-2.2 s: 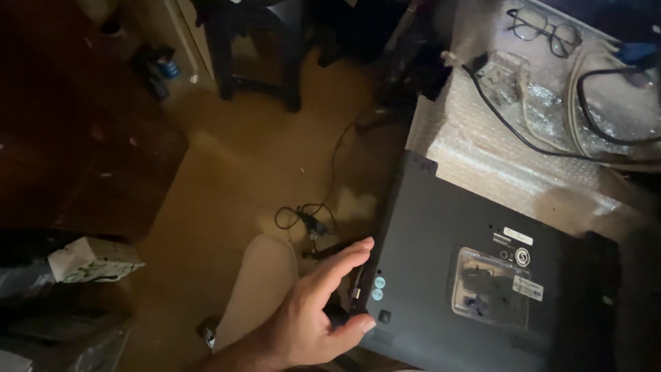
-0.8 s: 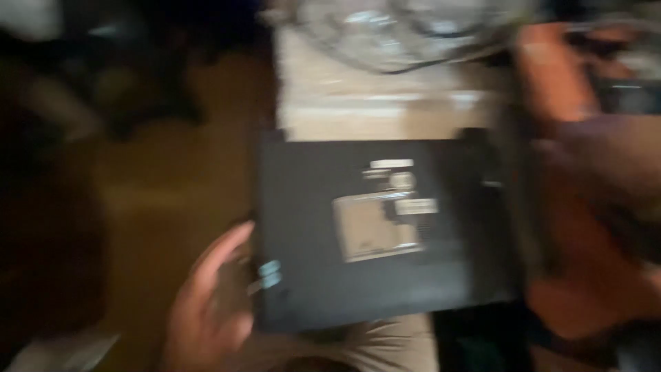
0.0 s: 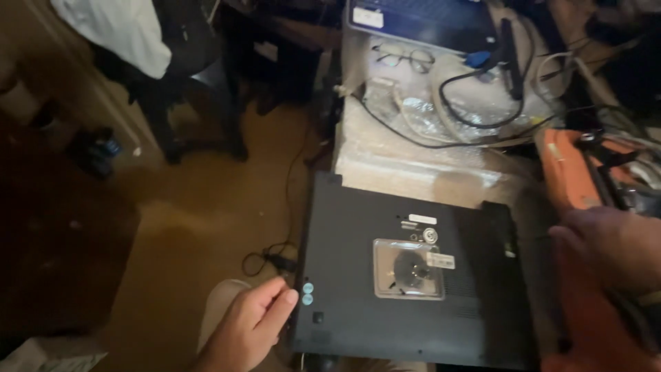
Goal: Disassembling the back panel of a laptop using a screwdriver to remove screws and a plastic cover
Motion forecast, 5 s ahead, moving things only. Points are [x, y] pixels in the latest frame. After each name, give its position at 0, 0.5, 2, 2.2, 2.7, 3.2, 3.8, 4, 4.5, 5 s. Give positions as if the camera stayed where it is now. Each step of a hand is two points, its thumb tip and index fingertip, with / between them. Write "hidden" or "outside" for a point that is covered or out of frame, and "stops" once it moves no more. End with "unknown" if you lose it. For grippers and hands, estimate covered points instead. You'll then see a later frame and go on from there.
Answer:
green and black screwdriver: hidden [556, 229] [546, 232] [567, 226] [547, 232] [571, 225] [543, 261] [534, 260] [611, 307] [583, 309]
left hand: [293, 291]/[266, 318] [289, 293]/[280, 314] [341, 265]/[336, 259] [304, 290]/[308, 281] [229, 313]/[245, 292] [251, 295]/[260, 278] [451, 288]/[443, 260] [460, 271]/[450, 273] [414, 306]/[414, 240] [395, 298]/[399, 202]
right hand: [553, 229]/[572, 233] [551, 229]/[566, 225] [552, 228]/[569, 221] [557, 232]/[575, 227] [554, 232]/[555, 214] [579, 232]/[575, 219] [566, 271]/[559, 248] [557, 270]/[548, 246] [620, 316]/[617, 300] [591, 319]/[594, 304]

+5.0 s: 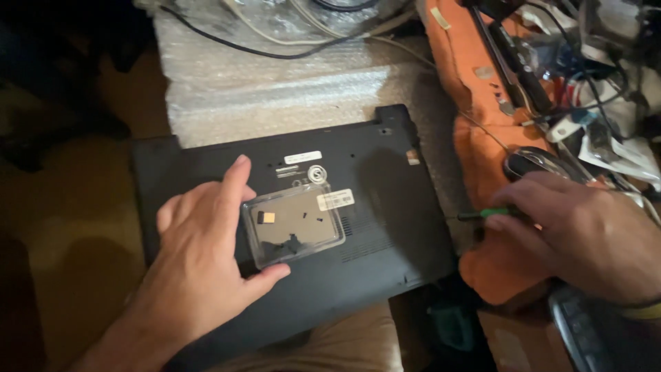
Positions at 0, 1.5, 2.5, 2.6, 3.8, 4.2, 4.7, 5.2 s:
green and black screwdriver: [487, 213] [504, 213] [476, 219] [470, 221] [464, 217] [472, 214] [478, 214] [478, 203]
clear plastic tray: [293, 222] [280, 164] stops
small USB dongle: [265, 217] [257, 151] stops
left hand: [284, 276]/[242, 162] [282, 209]/[231, 96] [161, 336]/[133, 273] [174, 349]/[150, 280] [185, 343]/[144, 283] [198, 337]/[159, 272] [194, 343]/[154, 271] [189, 289]/[180, 270]
right hand: [495, 223]/[497, 204] [502, 218]/[506, 209] [492, 216]/[508, 225] [494, 241]/[477, 215] [471, 227]/[487, 207] [477, 225]/[483, 212] [489, 225]/[484, 206] [497, 216]/[490, 190]

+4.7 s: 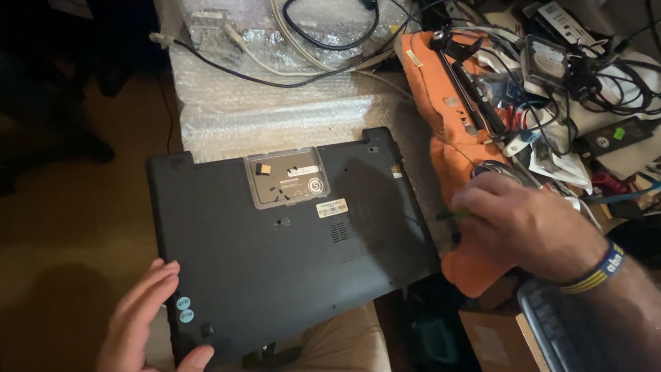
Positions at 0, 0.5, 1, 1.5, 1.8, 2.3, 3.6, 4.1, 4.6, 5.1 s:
green and black screwdriver: [454, 215] [454, 205] [395, 179] [331, 203] [309, 204] [279, 215] [289, 211] stops
left hand: [210, 343]/[175, 274] [218, 282]/[210, 266] [325, 217]/[314, 202] [266, 180]/[254, 174] [172, 239]/[157, 222] [127, 317]/[121, 301] [263, 344]/[252, 275] stops
right hand: [464, 224]/[458, 209] [469, 214]/[462, 193] [416, 187]/[410, 163] [340, 216]/[336, 190] [315, 215]/[315, 191] [299, 219]/[293, 200] [290, 228]/[295, 200] [284, 223]/[307, 204] [284, 219]/[280, 205] [304, 217]/[297, 194]

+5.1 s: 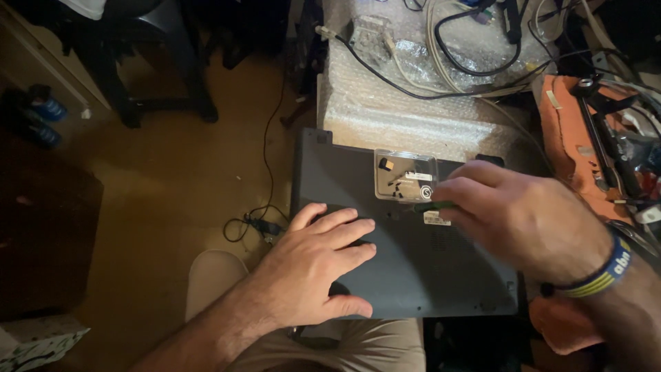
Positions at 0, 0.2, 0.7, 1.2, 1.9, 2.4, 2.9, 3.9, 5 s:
green and black screwdriver: [432, 206] [453, 203] [490, 193] [503, 184] [523, 178] [522, 174] [474, 251] hidden hidden
left hand: [374, 311]/[371, 251] [382, 258]/[383, 222] [420, 202]/[414, 200] [427, 190]/[421, 193] [428, 198]/[434, 181] [433, 182]/[420, 183] [270, 193]/[271, 177] [286, 269]/[297, 245] [306, 269]/[323, 256]
right hand: [441, 215]/[439, 193] [461, 217]/[455, 190] [496, 208]/[493, 178] [516, 196]/[516, 170] [544, 181]/[538, 165] [540, 178]/[537, 167] [492, 270]/[487, 244] [297, 265]/[330, 245] [297, 275]/[310, 236]

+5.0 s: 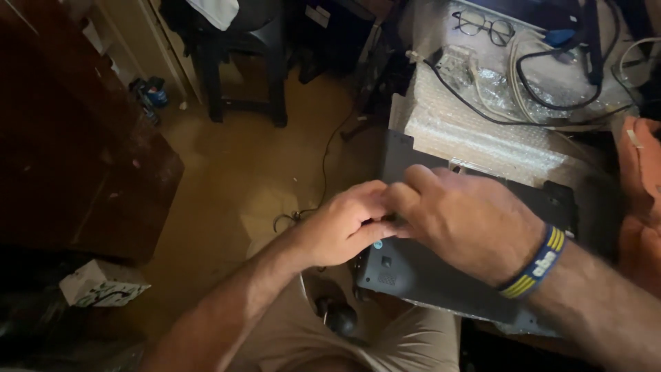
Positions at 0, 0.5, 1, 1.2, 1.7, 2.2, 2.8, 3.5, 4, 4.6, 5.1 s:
green and black screwdriver: hidden hidden hidden hidden hidden [405, 217] [468, 207] [623, 246] [585, 322] [527, 319] [517, 316]
left hand: [399, 227]/[411, 221] [402, 221]/[400, 220] [421, 230]/[387, 221] [403, 228]/[420, 217] [414, 237]/[401, 211] [378, 208]/[395, 209] [413, 237]/[412, 217] [498, 193]/[494, 187] [370, 236]/[376, 216] [434, 293]/[439, 283] [507, 313]/[512, 308]
right hand: [387, 233]/[403, 203] [406, 212]/[406, 209] [396, 213]/[417, 209] [397, 221]/[402, 204] [408, 219]/[399, 202] [411, 218]/[408, 209] [485, 213]/[489, 196] [658, 251]/[653, 236] [626, 325]/[619, 318] [551, 331]/[559, 316] [535, 326]/[550, 313]

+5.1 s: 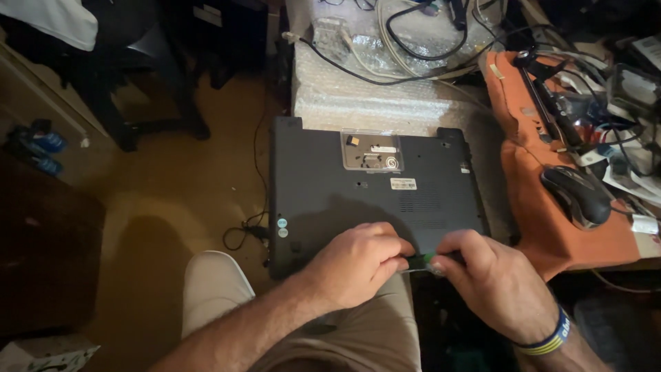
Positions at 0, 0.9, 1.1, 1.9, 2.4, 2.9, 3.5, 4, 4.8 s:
green and black screwdriver: [421, 261] hidden hidden hidden hidden hidden [447, 240] [498, 232] [502, 262]
left hand: [405, 262]/[411, 256] [426, 282]/[424, 249] [430, 273]/[407, 257] [422, 267]/[417, 257] [382, 261]/[397, 253] [383, 267]/[389, 255] [400, 262]/[396, 247] [386, 171]/[381, 185] [420, 243]/[422, 233]
right hand: [437, 266]/[447, 250] [429, 269]/[420, 267] [409, 272]/[429, 249] [424, 267]/[425, 264] [428, 264]/[438, 259] [440, 262]/[439, 250] [454, 248]/[455, 232] [509, 247]/[515, 223] [514, 271]/[521, 256]

